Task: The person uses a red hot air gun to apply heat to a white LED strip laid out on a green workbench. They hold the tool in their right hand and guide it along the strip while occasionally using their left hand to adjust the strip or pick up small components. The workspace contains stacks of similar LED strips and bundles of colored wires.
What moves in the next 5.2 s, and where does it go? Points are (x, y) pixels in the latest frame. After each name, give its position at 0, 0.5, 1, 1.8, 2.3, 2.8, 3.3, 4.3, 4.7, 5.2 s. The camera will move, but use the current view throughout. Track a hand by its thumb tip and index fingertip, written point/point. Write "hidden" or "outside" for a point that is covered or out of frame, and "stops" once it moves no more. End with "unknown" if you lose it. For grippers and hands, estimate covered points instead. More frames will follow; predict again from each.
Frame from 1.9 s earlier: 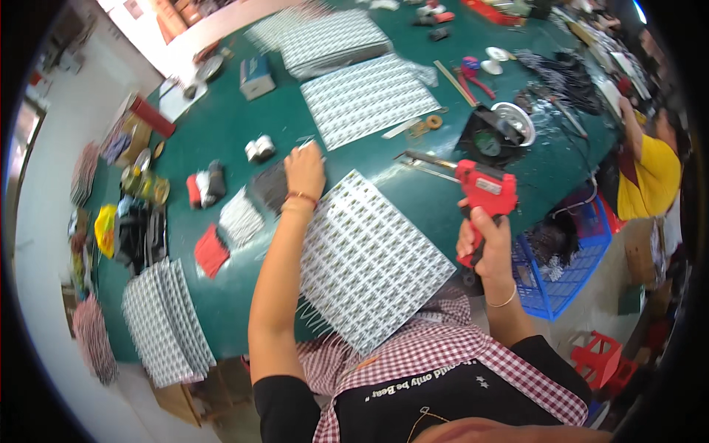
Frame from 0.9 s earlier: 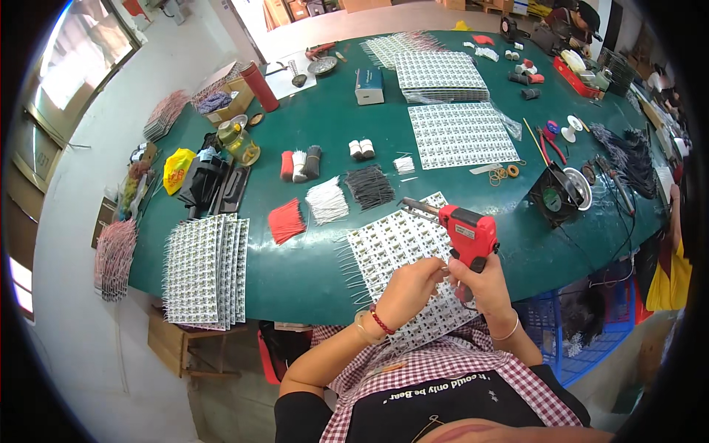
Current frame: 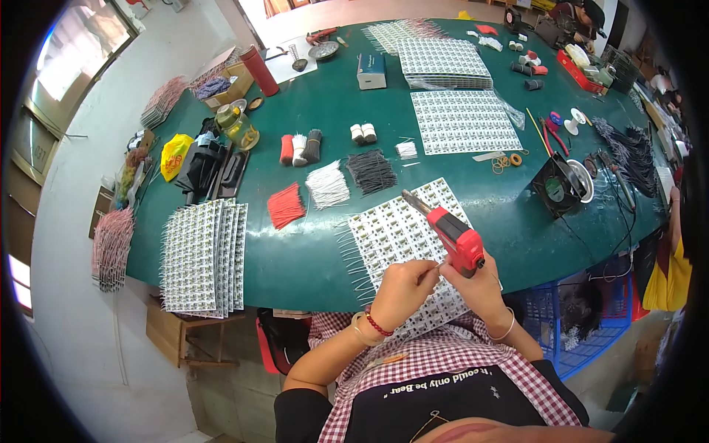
red soldering gun: (458, 240) (457, 242) (450, 249) (441, 250) (450, 248) (472, 232) (440, 235) (442, 247) (446, 245) (468, 232)
small bunch of short white wires: (440, 266) (439, 268) (437, 270) (432, 267) (432, 272) (406, 270) (362, 227) (368, 231) (366, 230) (349, 227)
left hand: (437, 272)/(439, 271) (436, 275)/(438, 271) (431, 273)/(431, 267) (425, 273)/(427, 268) (425, 279)/(426, 272) (395, 274)/(399, 268) (357, 242)/(362, 233) (360, 241)/(365, 233) (359, 242)/(364, 233) (344, 238)/(349, 230)
right hand: (445, 268)/(451, 252) (444, 270)/(451, 253) (441, 273)/(449, 249) (438, 274)/(441, 247) (438, 277)/(443, 257) (455, 263)/(454, 247) (430, 258)/(435, 258) (429, 271)/(435, 267) (432, 268)/(438, 262) (455, 254)/(455, 246)

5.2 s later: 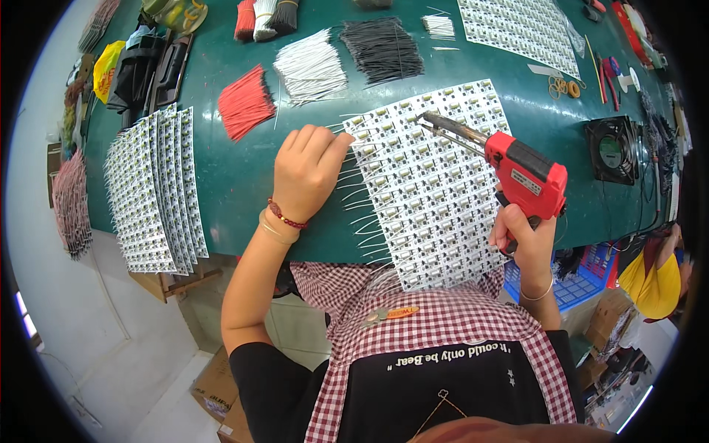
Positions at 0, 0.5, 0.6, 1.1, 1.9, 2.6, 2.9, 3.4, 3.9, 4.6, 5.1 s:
red soldering gun: (525, 177) (510, 141) (506, 141) (496, 145) (496, 149) (504, 147) (500, 148) (496, 155) (497, 158) (491, 162) (517, 158)
small bunch of short white wires: (347, 134) (382, 111) (387, 108) (385, 105) (385, 107) (385, 105) (383, 103) (386, 110) stops
left hand: (337, 149)/(346, 139) (366, 124)/(380, 110) (372, 123)/(381, 110) (369, 117)/(381, 105) (369, 119)/(379, 107) (370, 119)/(378, 108) (371, 116)/(379, 104) (376, 131)/(388, 114) (378, 132)/(389, 114) (378, 133)/(389, 115) (378, 131)/(382, 122)
right hand: (505, 205)/(500, 186) (495, 171)/(492, 169) (490, 170)/(490, 172) (479, 173)/(480, 167) (477, 179)/(478, 173) (482, 181)/(485, 177) (481, 179)/(484, 182) (478, 184)/(480, 183) (476, 187)/(480, 180) (470, 193)/(474, 188) (494, 186)/(492, 186)

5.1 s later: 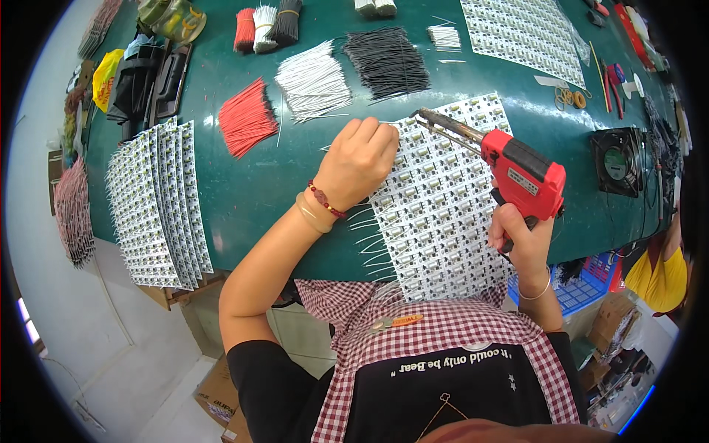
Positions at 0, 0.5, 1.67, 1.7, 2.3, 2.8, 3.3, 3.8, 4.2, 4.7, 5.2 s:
red soldering gun: (523, 175) (517, 181) (510, 190) (510, 189) (507, 192) (511, 193) (495, 198) (517, 196) (524, 187) (510, 191) (519, 193)
small bunch of short white wires: (393, 125) (388, 127) (396, 129) (395, 128) (396, 128) (398, 128) (397, 129) (397, 128) (394, 136) (402, 145) (402, 144)
left hand: (383, 147)/(387, 138) (375, 146)/(381, 130) (391, 132)/(392, 127) (391, 131)/(392, 127) (392, 130)/(393, 126) (391, 129)/(393, 127) (392, 128)/(393, 127) (391, 131)/(392, 129) (384, 151)/(394, 141) (387, 166)/(394, 149) (387, 165)/(395, 152)
right hand: (500, 204)/(498, 203) (498, 209)/(496, 218) (489, 217)/(488, 221) (488, 217)/(487, 221) (490, 217)/(486, 238) (490, 218)/(487, 234) (472, 228)/(476, 227) (499, 220)/(492, 236) (505, 218)/(498, 210) (488, 224)/(491, 209) (498, 220)/(499, 226)

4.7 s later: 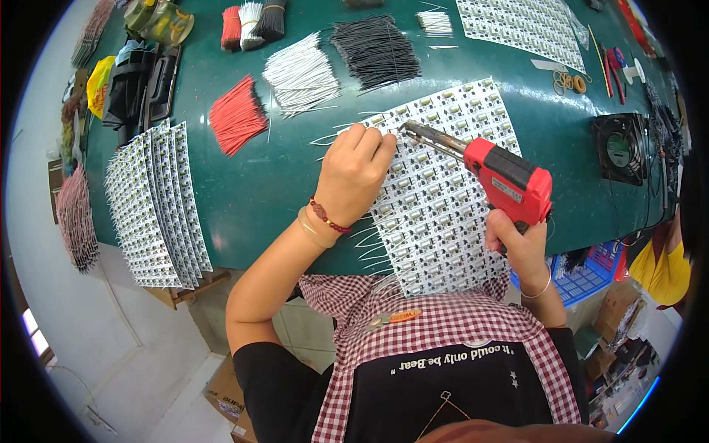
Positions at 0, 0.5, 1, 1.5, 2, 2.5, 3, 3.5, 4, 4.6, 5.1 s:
red soldering gun: (508, 181) (517, 182) (521, 188) (510, 196) (515, 202) (506, 201) (520, 199) (515, 200) (508, 205) (517, 205) (517, 214)
small bunch of short white wires: (394, 135) (394, 134) (381, 134) (392, 137) (395, 137) (395, 138) (396, 137) (395, 148) (399, 149) (400, 150) (401, 157)
left hand: (379, 157)/(387, 140) (380, 156)/(387, 142) (369, 150)/(381, 140) (376, 150)/(392, 144) (378, 152)/(393, 144) (378, 153)/(393, 142) (380, 151)/(391, 143) (380, 164)/(393, 151) (386, 170)/(396, 154) (388, 167)/(397, 155) (385, 170)/(400, 160)
right hand: (485, 215)/(489, 199) (497, 210)/(497, 217) (500, 217)/(500, 224) (494, 221)/(492, 233) (496, 225)/(493, 236) (482, 234)/(486, 223) (494, 232)/(497, 218) (500, 225)/(497, 243) (485, 237)/(490, 219) (492, 239)/(497, 218) (500, 239)/(497, 255)

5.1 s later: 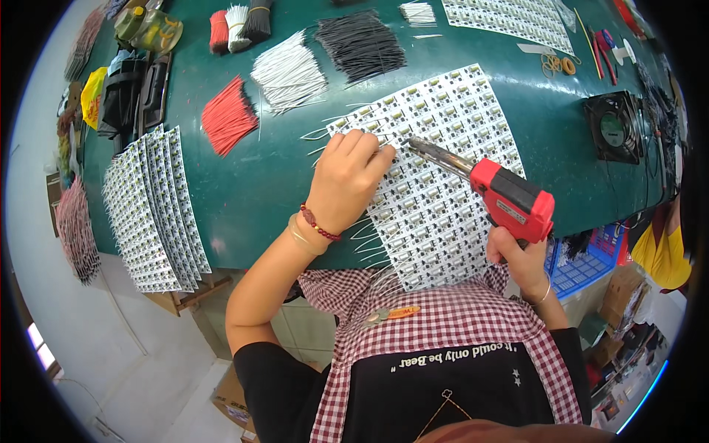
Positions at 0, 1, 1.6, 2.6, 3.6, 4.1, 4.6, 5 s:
red soldering gun: (512, 199) (512, 207) (510, 210) (531, 215) (507, 228) (512, 229) (521, 233) (508, 228)
small bunch of short white wires: (391, 147) (388, 143) (397, 155) stops
left hand: (375, 162)/(390, 151) (372, 160)/(386, 149) (384, 177)/(392, 159) (384, 171)/(393, 161) (381, 173)/(397, 164) stops
right hand: (496, 225)/(494, 241) (494, 231)/(488, 240) (493, 233)/(490, 247) (505, 242)/(499, 219) (487, 251)/(487, 266) (488, 252)/(486, 269) (494, 259)/(485, 253) (488, 253)/(483, 265)

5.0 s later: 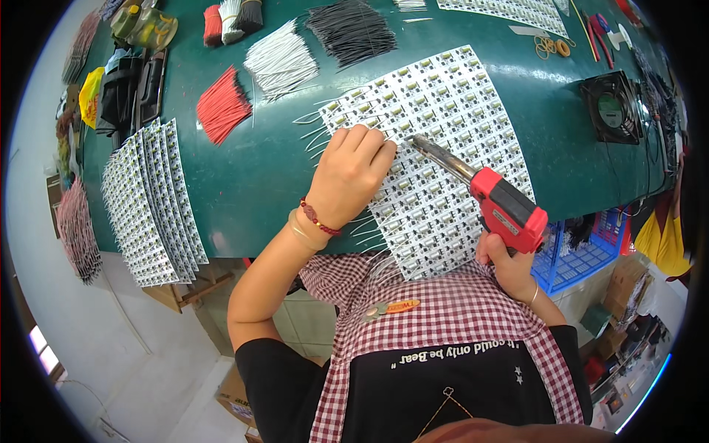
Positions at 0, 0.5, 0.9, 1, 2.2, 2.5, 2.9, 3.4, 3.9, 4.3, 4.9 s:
red soldering gun: (507, 210) (512, 218) (519, 215) (519, 216) (505, 215) (504, 215) (514, 212) (517, 213) (511, 216) (513, 216) (523, 216)
right hand: (488, 236)/(484, 250) (480, 246)/(479, 245) (496, 239)/(489, 253) (497, 238)/(489, 253) (481, 241)/(481, 251) (483, 239)/(482, 252) (487, 239)/(483, 246) (494, 238)/(486, 241) (489, 240)/(486, 251) (486, 243)/(485, 245) (501, 239)/(495, 213)

